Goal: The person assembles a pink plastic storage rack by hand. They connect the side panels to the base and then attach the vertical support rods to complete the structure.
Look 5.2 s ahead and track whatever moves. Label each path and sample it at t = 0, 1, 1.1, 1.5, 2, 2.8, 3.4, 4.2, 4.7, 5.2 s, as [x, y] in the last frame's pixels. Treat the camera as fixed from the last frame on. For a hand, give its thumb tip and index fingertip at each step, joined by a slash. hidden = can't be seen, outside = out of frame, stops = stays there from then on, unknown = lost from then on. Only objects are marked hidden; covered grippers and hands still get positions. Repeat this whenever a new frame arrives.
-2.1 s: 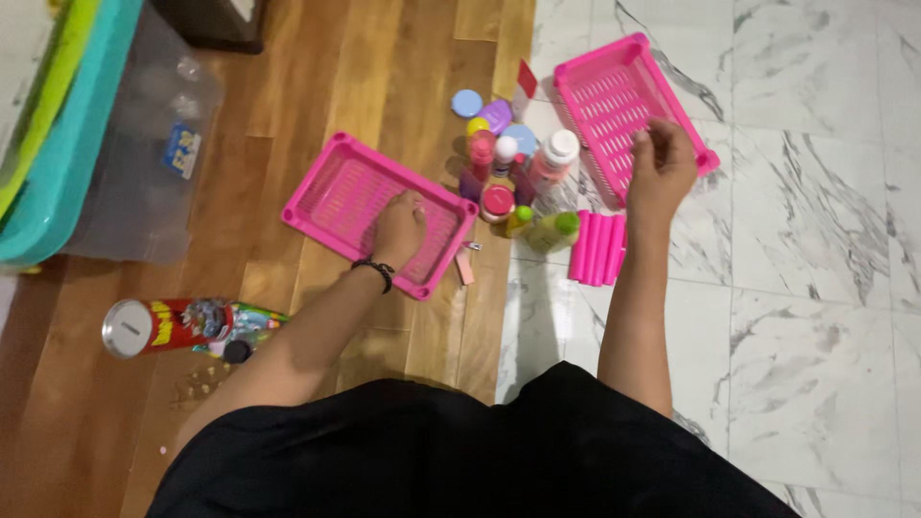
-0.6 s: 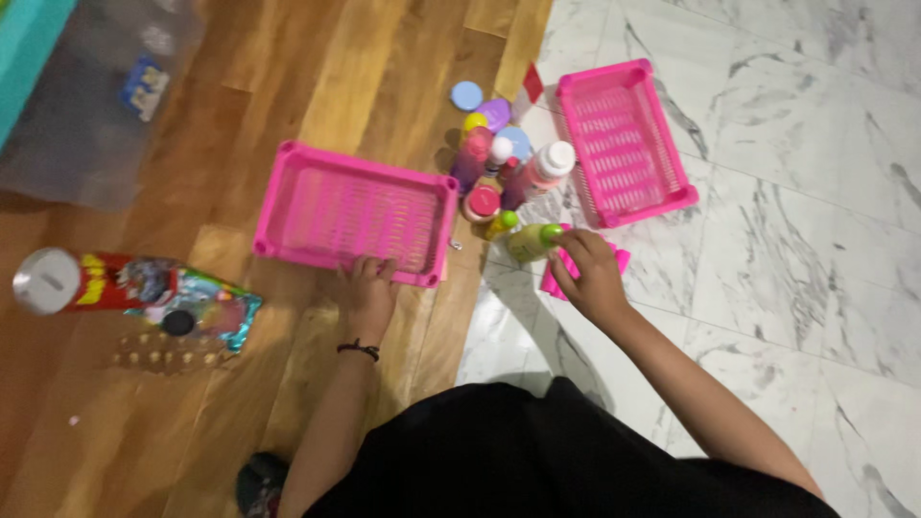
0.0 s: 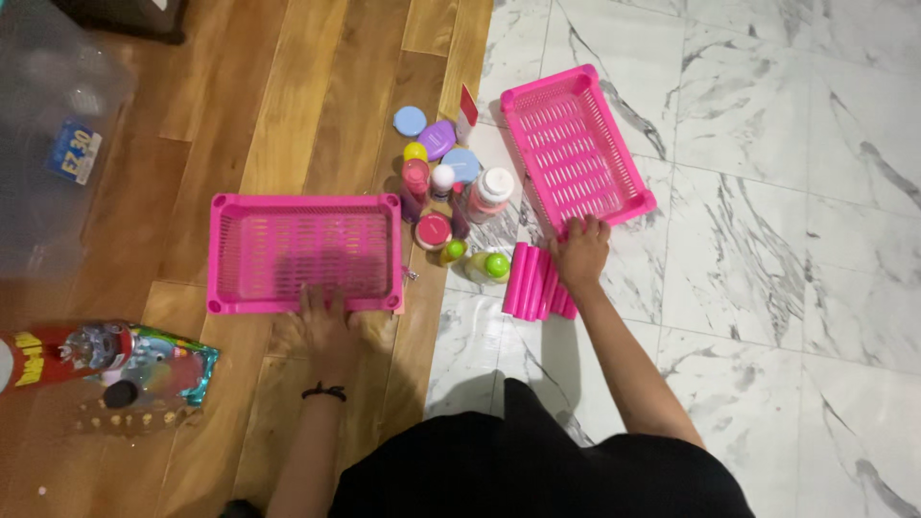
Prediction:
pink slotted basket tray: [305, 253] [254, 268] stops
pink slotted basket tray: [576, 151] [452, 139] [395, 177] [342, 314] [327, 340] [327, 292] [328, 293] [344, 291] [304, 294] [279, 328]
pink support rod: [515, 278] [515, 278] [515, 278] [515, 278] [515, 278] [515, 278] [518, 278] [416, 213] [295, 319] [271, 342]
left hand: [360, 313]/[340, 283] [320, 269]/[301, 250] [304, 276]/[286, 254] [247, 310]/[209, 277] [341, 327]/[344, 320] [335, 276]/[328, 267] [335, 272]/[326, 268] [313, 291]/[318, 288] [267, 293]/[280, 297] [259, 303]/[242, 258]
right hand: [555, 241]/[571, 227] [540, 266]/[540, 259] [502, 284]/[495, 282] [436, 318]/[433, 316] [423, 325]/[414, 300] [570, 274]/[569, 271] [504, 296]/[517, 277] [458, 218]/[473, 192] [348, 293]/[357, 254] [337, 315]/[328, 271]

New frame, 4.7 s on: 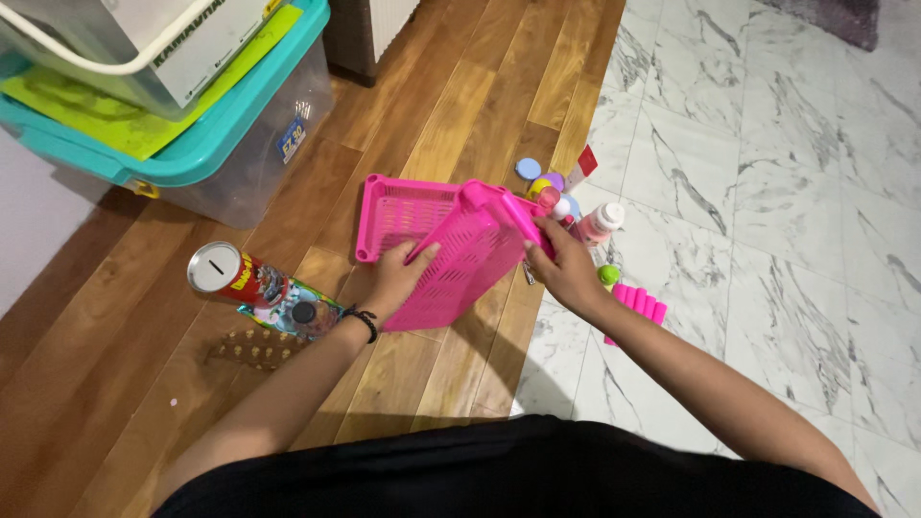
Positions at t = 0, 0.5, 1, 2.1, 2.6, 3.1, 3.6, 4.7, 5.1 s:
pink slotted basket tray: [453, 259] [449, 269] [429, 258] [405, 252] [410, 258] [410, 259] [408, 261] [395, 267] [404, 259]
pink support rod: [530, 227] [505, 241] [504, 236] [510, 151] [460, 181] [455, 185] [455, 190] [453, 232] [473, 218]
left hand: [434, 248]/[433, 257] [453, 240]/[445, 207] [444, 220]/[441, 190] [398, 190]/[388, 169] [394, 193]/[381, 163] [396, 195]/[386, 166] [419, 207]/[386, 172] [415, 207]/[409, 186] [432, 204]/[400, 163]
right hand: [524, 245]/[528, 223] [504, 264]/[503, 231] [503, 254]/[500, 224] [510, 139]/[535, 127] [475, 165]/[478, 172] [475, 169]/[481, 180] [473, 175]/[485, 182] [468, 257]/[481, 243] [490, 246]/[498, 233]

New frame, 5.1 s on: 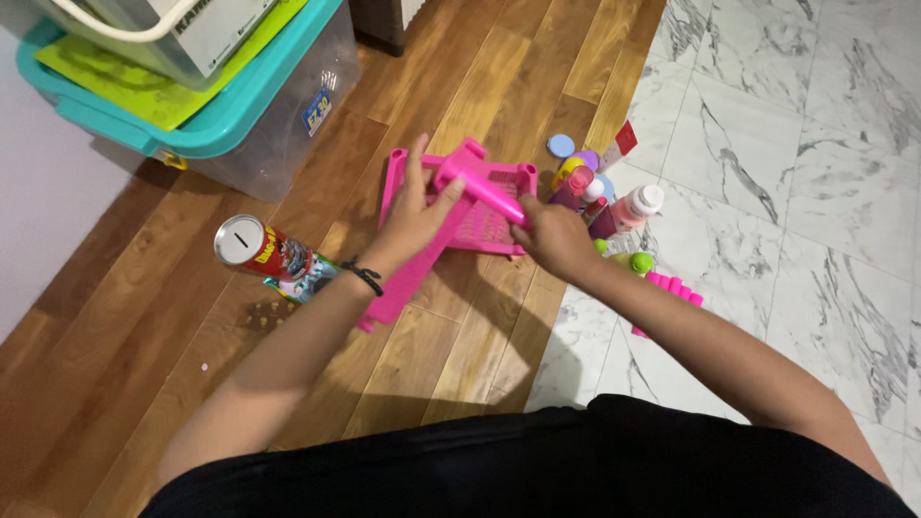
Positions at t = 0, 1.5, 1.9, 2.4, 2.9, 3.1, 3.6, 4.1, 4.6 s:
pink slotted basket tray: [424, 237] [494, 156] [500, 154] [462, 148] [413, 149] [401, 156] [391, 167] [395, 171] [412, 166]
pink support rod: [495, 197] [541, 52] [546, 46] [505, 29] [452, 35] [434, 40] [420, 59] [437, 65] [472, 62]
pink support rod: [649, 301] [649, 301] [646, 289] [662, 183] [464, 225] [430, 242] [393, 265] [380, 285] [385, 303]
left hand: [455, 181]/[423, 138] [476, 208]/[480, 211] [479, 205]/[481, 210] [436, 182]/[451, 197] [393, 175]/[412, 180] [383, 177]/[401, 181] [374, 192]/[388, 198] [374, 204]/[390, 212] [376, 213]/[393, 219]
right hand: [513, 226]/[522, 212] [624, 305]/[638, 304] [609, 297]/[622, 299] [621, 188]/[640, 193] [472, 235]/[471, 198] [457, 243]/[452, 203] [441, 256]/[432, 221] [434, 274]/[423, 240] [434, 291]/[426, 257]

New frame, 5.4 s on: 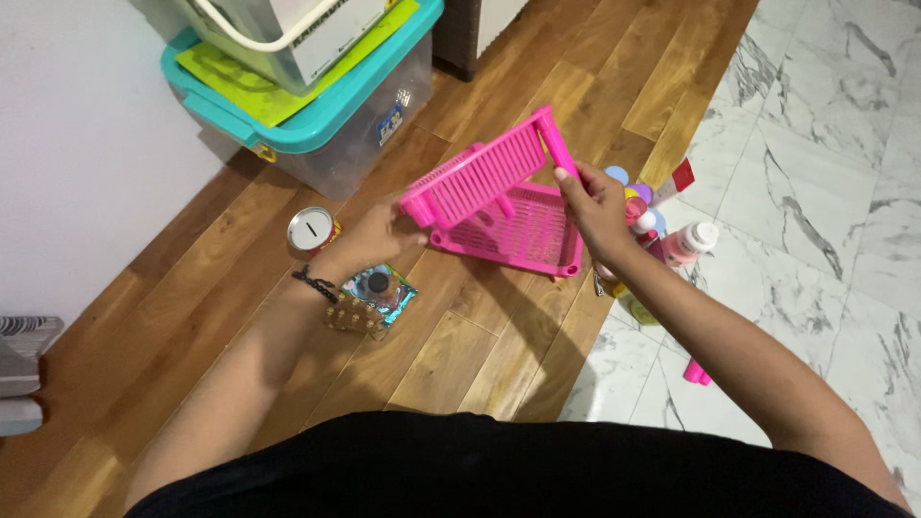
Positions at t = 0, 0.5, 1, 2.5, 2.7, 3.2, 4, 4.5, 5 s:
pink slotted basket tray: [475, 173] [492, 173] [545, 186] [504, 189] [493, 190] [477, 214] [482, 238] [484, 229] [484, 244]
pink support rod: [502, 203] hidden hidden hidden hidden [497, 284] [496, 310] [526, 280] [516, 291]
pink support rod: [560, 152] [582, 132] [634, 132] [596, 152] [579, 157] [573, 161] [582, 196] [560, 150] [543, 164]
pink support rod: [692, 371] [692, 371] [692, 371] [671, 244] [609, 239] [581, 221] [541, 240] [524, 227] [515, 229]
left hand: [428, 233]/[438, 198] [516, 230]/[512, 210] [575, 237]/[587, 223] [531, 223]/[531, 198] [515, 227]/[514, 194] [485, 229]/[476, 169] [478, 194]/[488, 202] [471, 191]/[484, 194] [472, 209]/[483, 208]
right hand: [561, 175]/[552, 172] [608, 223]/[640, 185] [717, 275]/[727, 260] [670, 245]/[672, 247] [609, 244]/[609, 240] [584, 232]/[581, 207] [531, 257]/[537, 213] [522, 248]/[521, 203] [516, 252]/[514, 217]

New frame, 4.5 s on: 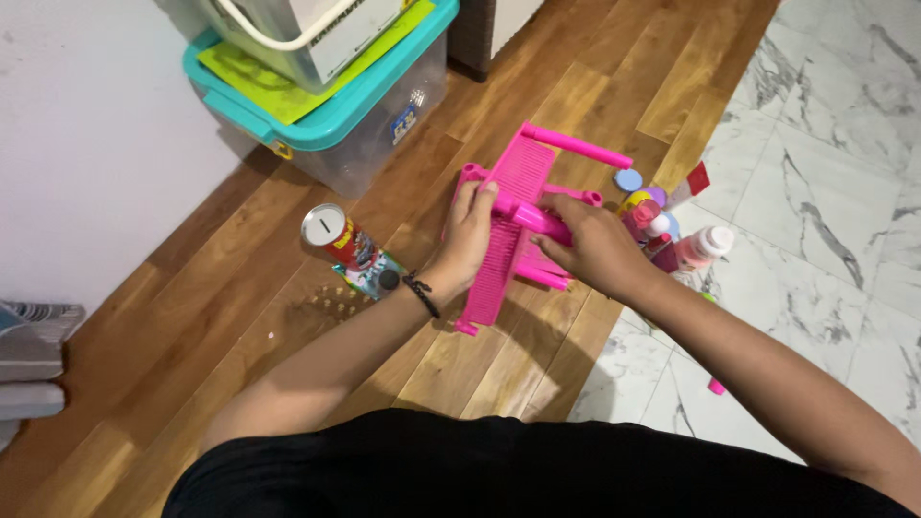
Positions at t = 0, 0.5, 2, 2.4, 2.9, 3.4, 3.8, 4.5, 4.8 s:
pink slotted basket tray: [501, 223] [501, 238] [505, 250] [500, 255] [503, 284] [502, 292] [531, 222] [537, 172] [551, 161]
pink support rod: [541, 275] [531, 285] [525, 291] [534, 283] [545, 273] [549, 276] hidden hidden hidden
pink support rod: [578, 147] [561, 160] [569, 188] [550, 196] [547, 224] [546, 227] [598, 169] [620, 135] [614, 136]
pink support rod: [541, 222] [534, 223] [530, 258] [520, 306] [534, 357] [535, 372] [552, 313] [568, 218] [567, 204]
left hand: [489, 185]/[501, 189] [490, 204]/[500, 202] [511, 221]/[500, 206] [504, 211]/[510, 196] [533, 219]/[512, 185] [533, 226]/[516, 199] [510, 201]/[520, 179] [516, 207]/[526, 179] [524, 198]/[529, 161]
right hand: [539, 242]/[539, 198] [532, 247]/[532, 212] [521, 281]/[524, 247] [524, 320]/[517, 283] [542, 237]/[549, 214] [538, 243]/[557, 226] [591, 183]/[604, 176] [574, 224]/[597, 199] [556, 229]/[588, 202]

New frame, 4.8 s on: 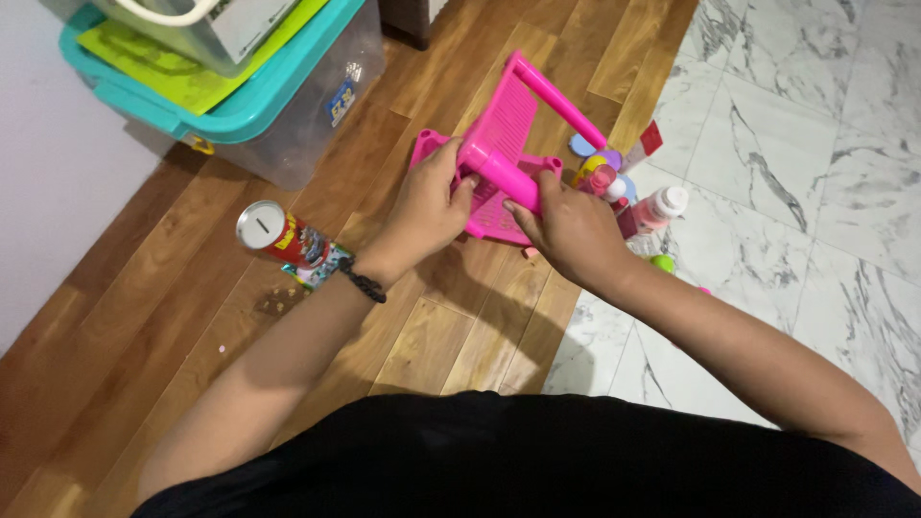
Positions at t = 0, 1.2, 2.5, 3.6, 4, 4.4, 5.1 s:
pink slotted basket tray: [497, 137] [498, 153] [518, 144] [468, 125] [473, 131] [486, 130] [489, 123]
pink support rod: hidden [516, 275] [552, 268] [492, 254] [500, 263] stops
pink support rod: [560, 104] [593, 118] [609, 110] [527, 77] [527, 96] [533, 100] [533, 103]
pink support rod: [515, 183] [572, 52] [584, 36] outside outside [543, 9] [554, 12]
pink support rod: [682, 337] [682, 337] [693, 272] [518, 243] [521, 236] [515, 240] [513, 243]
left hand: [473, 178]/[473, 138] [454, 194]/[442, 198] [489, 187]/[487, 194] [441, 154]/[458, 162] [453, 153]/[469, 164] [467, 164]/[478, 174] [474, 160]/[484, 167]
right hand: [509, 209]/[540, 177] [709, 181]/[737, 160] [671, 275]/[687, 285] [519, 263]/[516, 227] [529, 254]/[515, 219] [528, 260]/[514, 226] [520, 257]/[511, 224]

